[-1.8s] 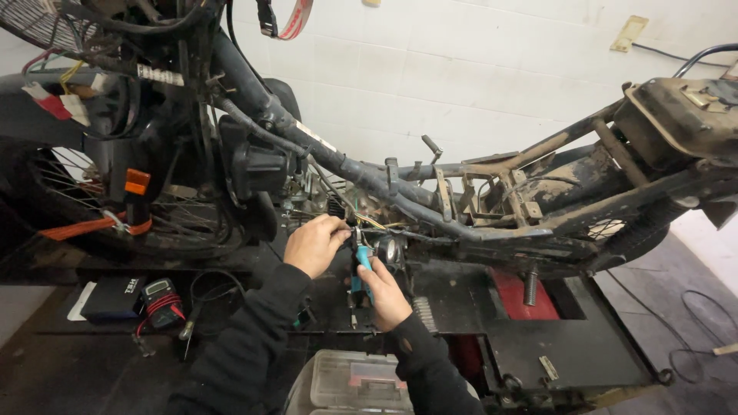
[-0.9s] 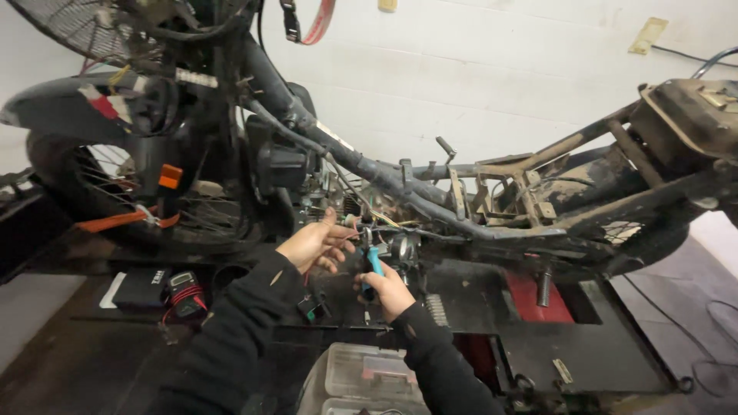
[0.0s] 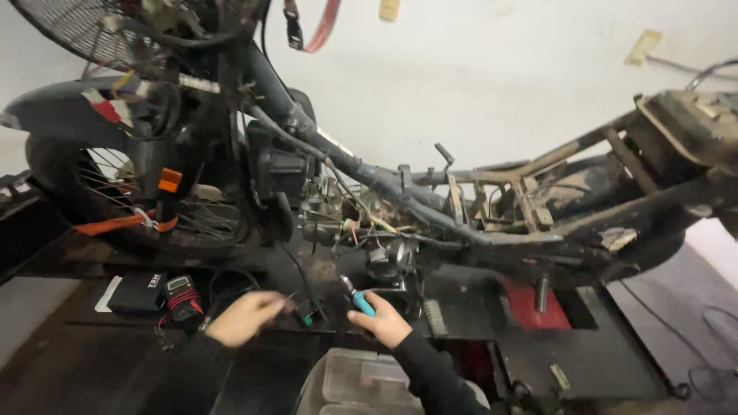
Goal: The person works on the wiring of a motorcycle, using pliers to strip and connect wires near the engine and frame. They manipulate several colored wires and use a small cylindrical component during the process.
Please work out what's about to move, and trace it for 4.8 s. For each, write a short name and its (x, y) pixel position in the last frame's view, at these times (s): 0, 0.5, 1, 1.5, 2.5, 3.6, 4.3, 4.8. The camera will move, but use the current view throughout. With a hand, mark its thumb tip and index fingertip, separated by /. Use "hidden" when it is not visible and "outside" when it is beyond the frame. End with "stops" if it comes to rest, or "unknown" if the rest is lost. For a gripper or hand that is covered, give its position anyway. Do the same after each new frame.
blue-handled pliers: (360, 301) (400, 320) (437, 328) (458, 281) (424, 233) (435, 245) (437, 239) (443, 243)
black-sleeved bundle of colored wires: (379, 222) (379, 222) (379, 222) (405, 223) (405, 223) (415, 225) (421, 222) (426, 224)
left hand: (283, 311)/(291, 315) (339, 273)/(330, 252) (384, 234)/(377, 227) (402, 213)/(402, 209) (401, 223)/(402, 219) (410, 228)/(408, 226) (430, 226)/(422, 224) (435, 224)/(419, 229)
right hand: (350, 313)/(353, 306) (392, 332)/(396, 325) (433, 340)/(432, 335) (463, 285)/(450, 276) (428, 247)/(437, 235) (431, 255)/(433, 256) (438, 254)/(444, 248) (437, 257)/(442, 253)

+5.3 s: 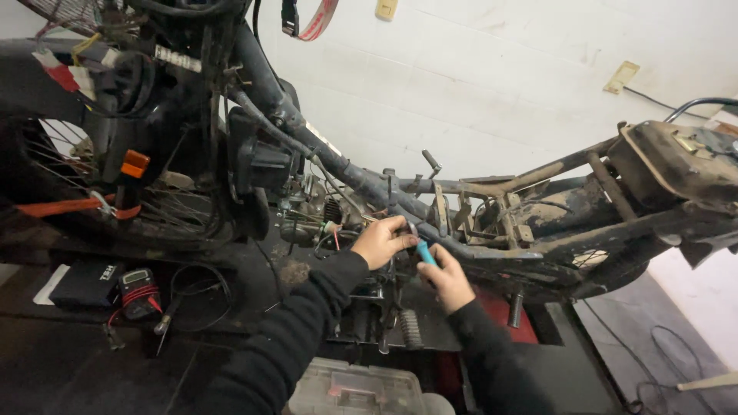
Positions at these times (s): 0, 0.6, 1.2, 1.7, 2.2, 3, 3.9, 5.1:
blue-handled pliers: (423, 250) (430, 260) (425, 264) (428, 274) (556, 308) (430, 329) hidden hidden
black-sleeved bundle of colored wires: (409, 232) (416, 238) (414, 239) (413, 249) (399, 247) (383, 235) (383, 224) (373, 223)
left hand: (419, 238)/(409, 235) (424, 251)/(410, 240) (420, 253)/(403, 242) (418, 260)/(404, 249) (409, 252)/(399, 238) (372, 237)/(374, 230) (377, 226)/(375, 222) (367, 227)/(368, 220)
right hand: (424, 265)/(427, 261) (427, 277)/(431, 275) (421, 277)/(421, 276) (422, 286)/(423, 279) (547, 311)/(544, 299) (434, 286)/(436, 281) (381, 230)/(384, 226) (372, 231)/(379, 220)

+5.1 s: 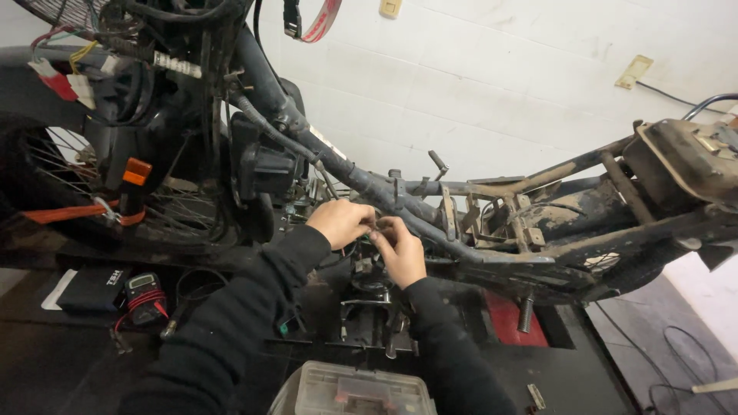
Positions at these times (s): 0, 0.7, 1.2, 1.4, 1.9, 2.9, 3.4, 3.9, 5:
left hand: (370, 230)/(370, 222) (371, 230)/(371, 224) (373, 237)/(370, 226) (375, 246)/(372, 229) (375, 240)/(374, 231) (377, 231)/(376, 227) (372, 234)/(371, 227) stops

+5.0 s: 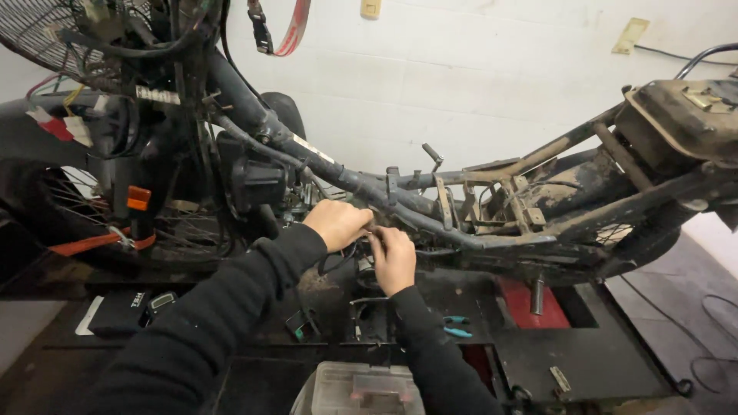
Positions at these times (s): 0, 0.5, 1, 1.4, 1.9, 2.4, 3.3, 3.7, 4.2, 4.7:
left hand: (366, 232)/(361, 222) (366, 229)/(366, 220) (358, 235)/(364, 228) (361, 234)/(363, 230) (366, 239)/(364, 231) (359, 245)/(361, 234) (366, 226)/(366, 219) (373, 224)/(368, 219) (368, 217)/(366, 214) (367, 228)/(367, 227)

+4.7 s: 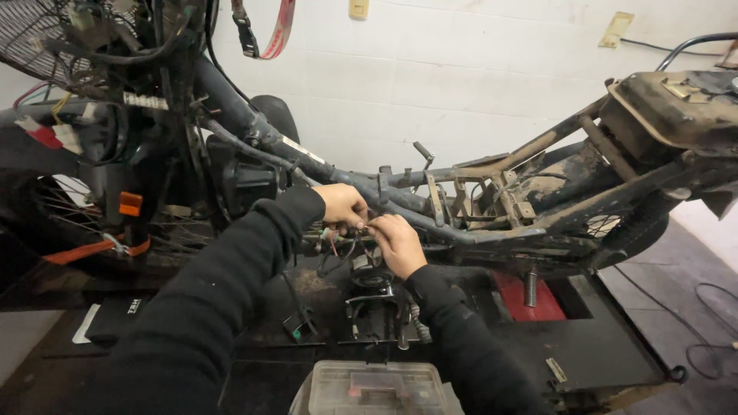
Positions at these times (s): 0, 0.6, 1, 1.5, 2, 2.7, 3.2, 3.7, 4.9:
black-sleeved bundle of colored wires: (367, 224) (376, 215) (379, 212) (368, 220) (365, 221) (369, 226) (376, 226) (376, 240) (384, 240)
small roll of black electrical tape: hidden hidden hidden hidden hidden hidden hidden (391, 267) (377, 254)
left hand: (361, 227)/(361, 226) (368, 215)/(364, 212) (369, 212)/(365, 209) (362, 224)/(363, 213) (356, 230)/(358, 217) (359, 229)/(357, 226) (364, 235)/(361, 227) (367, 240)/(365, 227) (373, 239)/(368, 239)
right hand: (371, 231)/(370, 227) (376, 218)/(374, 219) (380, 214)/(376, 219) (368, 232)/(372, 229) (367, 233)/(373, 230) (369, 226)/(366, 233) (392, 223)/(386, 221) (377, 266)/(378, 263) (380, 250)/(378, 244)

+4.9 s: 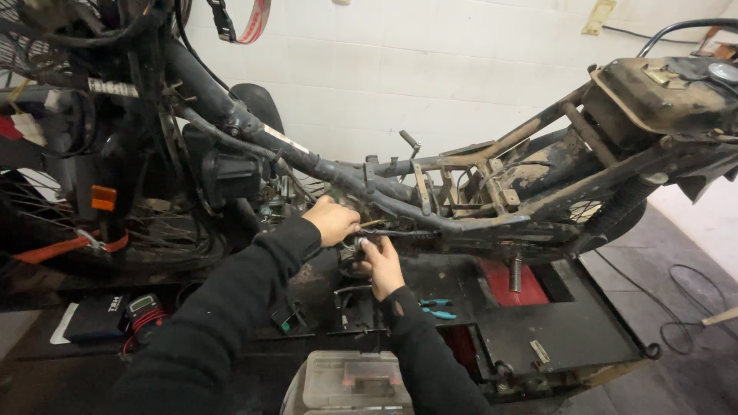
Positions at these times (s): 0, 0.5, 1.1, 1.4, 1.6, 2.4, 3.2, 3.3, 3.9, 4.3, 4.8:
small roll of black electrical tape: (362, 244) (373, 240) (359, 216) (370, 209) (371, 212) (370, 210) (375, 206) (376, 208) (387, 193) (360, 227) (359, 227)
left hand: (358, 229)/(353, 229) (360, 226)/(356, 225) (359, 211)/(345, 218) (357, 207)/(348, 203) (359, 225)/(352, 221) (354, 229)/(346, 227) (355, 227)/(348, 225) (358, 227)/(351, 224) (359, 223)/(362, 216) (348, 224)/(359, 219) (352, 226)/(356, 217)
right hand: (365, 240)/(363, 234) (367, 235)/(366, 235) (380, 228)/(371, 222) (390, 229)/(385, 224) (401, 223)/(396, 223) (385, 229)/(378, 227) (367, 209)/(372, 194) (375, 206)/(376, 196) (381, 202)/(378, 182) (355, 237)/(365, 221) (349, 231)/(370, 213)

